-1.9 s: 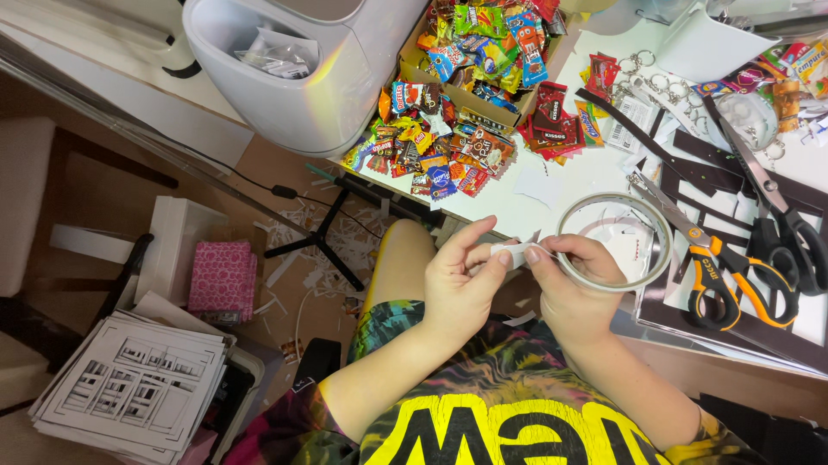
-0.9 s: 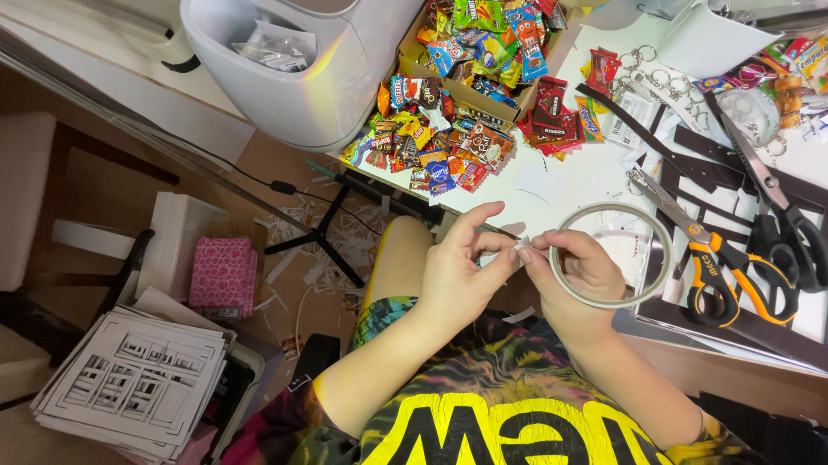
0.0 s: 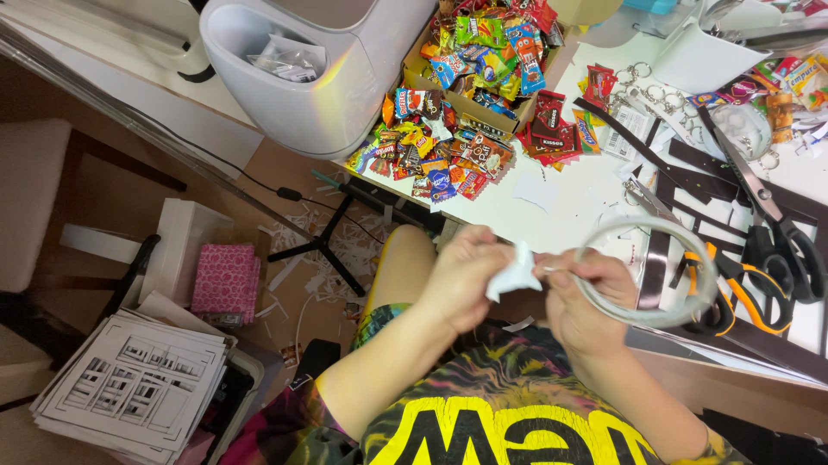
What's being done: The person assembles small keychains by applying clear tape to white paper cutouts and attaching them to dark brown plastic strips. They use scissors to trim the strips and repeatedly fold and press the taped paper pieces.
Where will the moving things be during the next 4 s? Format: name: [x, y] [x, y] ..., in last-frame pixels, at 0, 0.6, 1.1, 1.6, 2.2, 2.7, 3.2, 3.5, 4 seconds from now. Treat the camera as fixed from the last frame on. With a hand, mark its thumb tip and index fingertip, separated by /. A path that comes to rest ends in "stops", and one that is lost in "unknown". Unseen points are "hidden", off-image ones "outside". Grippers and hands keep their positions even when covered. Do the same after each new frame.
roll of tape: [644, 271] [589, 255] [615, 245] [586, 241] [590, 247] [592, 252] [592, 251] [597, 243] [600, 241]
white paper cutout: [515, 273] [507, 258] [502, 242] [509, 247] [512, 243] [514, 242] [507, 243] [510, 247] [510, 252]
left hand: [511, 254]/[496, 238] [501, 258]/[482, 226] [487, 257]/[477, 232] [503, 263]/[502, 245] [509, 260]/[508, 254] [506, 258]/[507, 252] [496, 254]/[498, 250] [501, 259]/[500, 261] [503, 262]/[499, 263]
right hand: [548, 275]/[575, 271] [506, 269]/[538, 236] [542, 239]/[570, 227] [520, 254]/[541, 241] [513, 256]/[534, 242] [514, 255]/[528, 249] [519, 249]/[531, 246] [525, 256]/[539, 242] [521, 253]/[541, 239]

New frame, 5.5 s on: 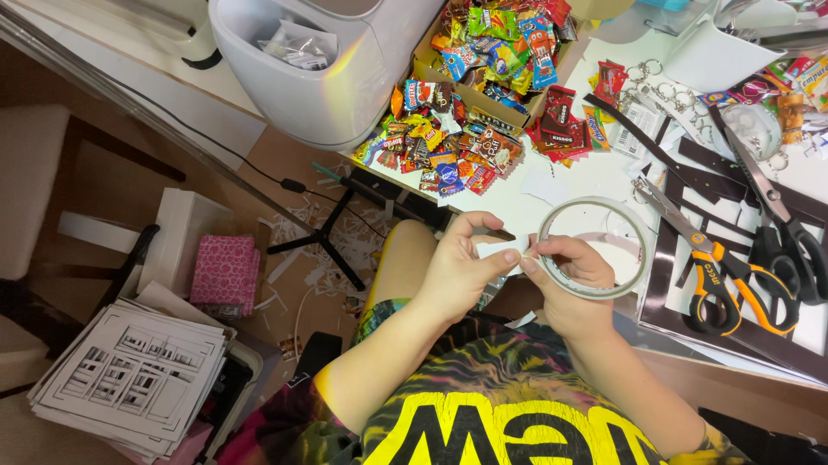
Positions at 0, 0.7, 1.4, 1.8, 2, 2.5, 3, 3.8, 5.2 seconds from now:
roll of tape: [594, 247] [631, 230] [595, 233] [582, 218] [586, 214] [558, 220] [561, 219] [563, 218] [587, 228]
white paper cutout: [505, 249] [487, 239] [522, 244] [518, 245] [512, 250] [492, 241] [499, 245] [501, 240] [511, 241]
left hand: [518, 255]/[503, 227] [487, 230]/[480, 222] [522, 254]/[519, 248] [515, 254]/[513, 254] [514, 255]/[517, 249] [490, 249]/[473, 202] [496, 264]/[482, 206] [507, 257]/[494, 211] [500, 255]/[498, 209]
right hand: [523, 261]/[541, 246] [573, 262]/[588, 247] [535, 258]/[555, 255] [529, 248]/[545, 242] [534, 247]/[551, 242] [519, 261]/[537, 253] [515, 259]/[534, 252] [517, 253]/[535, 250] [529, 246]/[543, 246]

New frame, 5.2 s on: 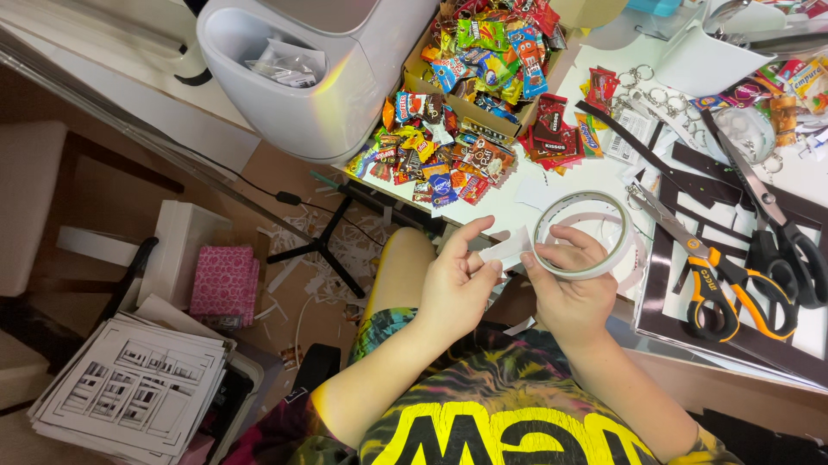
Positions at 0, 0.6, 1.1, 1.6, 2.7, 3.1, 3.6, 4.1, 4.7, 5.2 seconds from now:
roll of tape: [582, 235] [583, 227] [566, 227] [566, 228] [566, 235] [588, 253] [632, 208] [644, 207] stops
white paper cutout: [506, 249] [493, 243] [499, 250] [498, 251] [497, 257] [502, 257] [491, 247] [524, 251] [514, 241] [518, 237]
left hand: [495, 263]/[492, 217] [482, 258]/[474, 216] [486, 263]/[484, 223] [498, 271]/[486, 224] [510, 269]/[503, 227] [516, 269]/[510, 236] [488, 263]/[488, 217] [511, 275]/[484, 212] [495, 248]/[486, 215] [499, 242]/[495, 228]
right hand: [524, 253]/[538, 254] [532, 262]/[547, 253] [520, 263]/[535, 253] [519, 264]/[534, 254] [522, 263]/[533, 249] [526, 277]/[540, 270] [586, 233]/[615, 239] [542, 278]/[558, 236] [531, 248]/[531, 230] [537, 236]/[539, 226]

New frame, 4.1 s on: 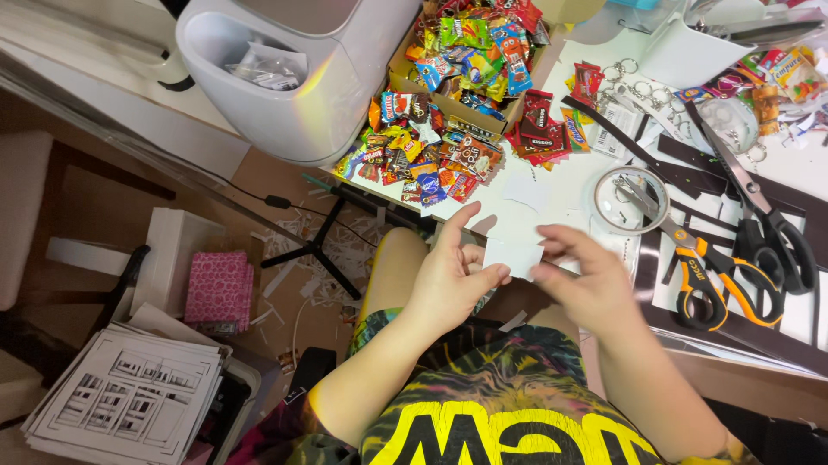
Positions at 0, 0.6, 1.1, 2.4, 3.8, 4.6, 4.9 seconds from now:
left hand: [501, 272]/[472, 210] [485, 247]/[474, 214] [489, 240]/[485, 226] [490, 249]/[491, 247] [492, 255]/[495, 258] [486, 254]/[492, 246] [499, 263]/[506, 255]
right hand: [532, 275]/[547, 232] [521, 245]/[520, 227] [527, 233]/[528, 223] [518, 255]/[524, 249] [512, 264]/[517, 253] [544, 247]/[545, 249] [517, 256]/[514, 255]

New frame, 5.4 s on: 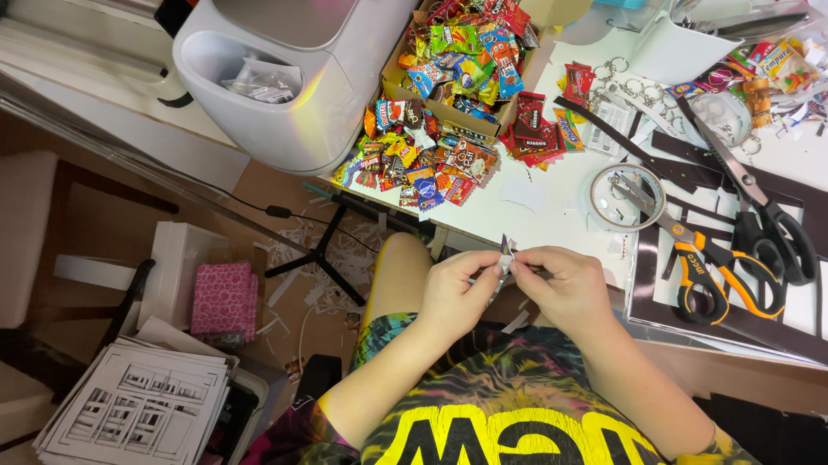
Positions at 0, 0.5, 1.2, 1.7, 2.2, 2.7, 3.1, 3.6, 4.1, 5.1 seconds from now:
white paper cutout: [505, 258] [508, 268] [504, 263] [494, 242] [492, 248] [500, 248] [512, 256] [499, 264] [496, 268] [479, 245]
left hand: [498, 265]/[507, 261] [501, 271]/[510, 267] [497, 267]/[503, 260] [477, 251]/[482, 246] [473, 255]/[480, 247] [489, 255]/[483, 244] [489, 258]/[495, 252] [491, 265]/[490, 256] [490, 269]/[496, 265] [465, 242]/[467, 246]
right hand: [517, 264]/[514, 262] [523, 266]/[518, 267] [527, 259]/[519, 260] [563, 231]/[574, 201] [571, 220]/[567, 221] [512, 258]/[524, 225] [533, 245]/[537, 236] [514, 258]/[512, 251] [503, 264]/[503, 267] [577, 223]/[564, 211]

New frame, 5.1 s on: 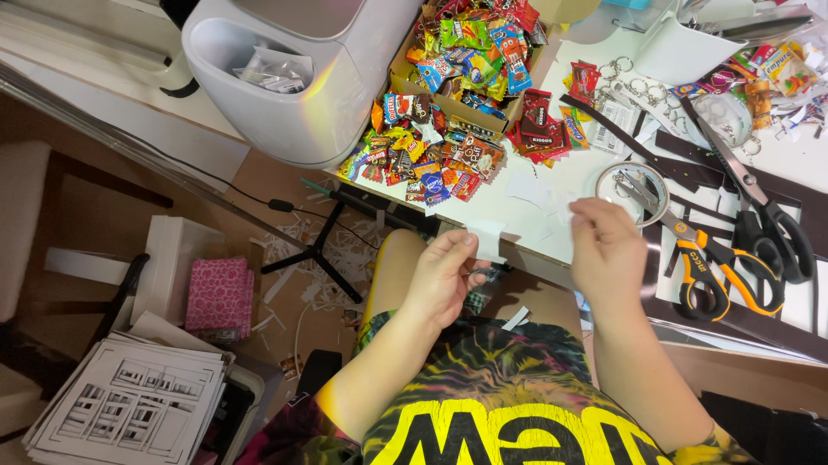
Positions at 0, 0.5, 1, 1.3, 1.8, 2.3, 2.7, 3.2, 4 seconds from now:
white paper cutout: [485, 240] [513, 235] [502, 265] [499, 264] [504, 270] [497, 253] [503, 259] [507, 250] [505, 219]
left hand: [472, 237]/[473, 242] [488, 259]/[495, 250] [501, 269]/[503, 256] [503, 268]/[503, 257] [504, 272]/[509, 265] [490, 254]/[485, 238] [501, 257]/[489, 245] [487, 245]/[486, 232] [483, 253]/[491, 235]
right hand: [584, 219]/[571, 208] [533, 240]/[538, 233] [515, 258]/[516, 250] [514, 259]/[512, 256] [519, 258]/[514, 264] [647, 207]/[638, 191] [529, 248]/[531, 234] [529, 248]/[529, 241] [523, 235]/[526, 234]

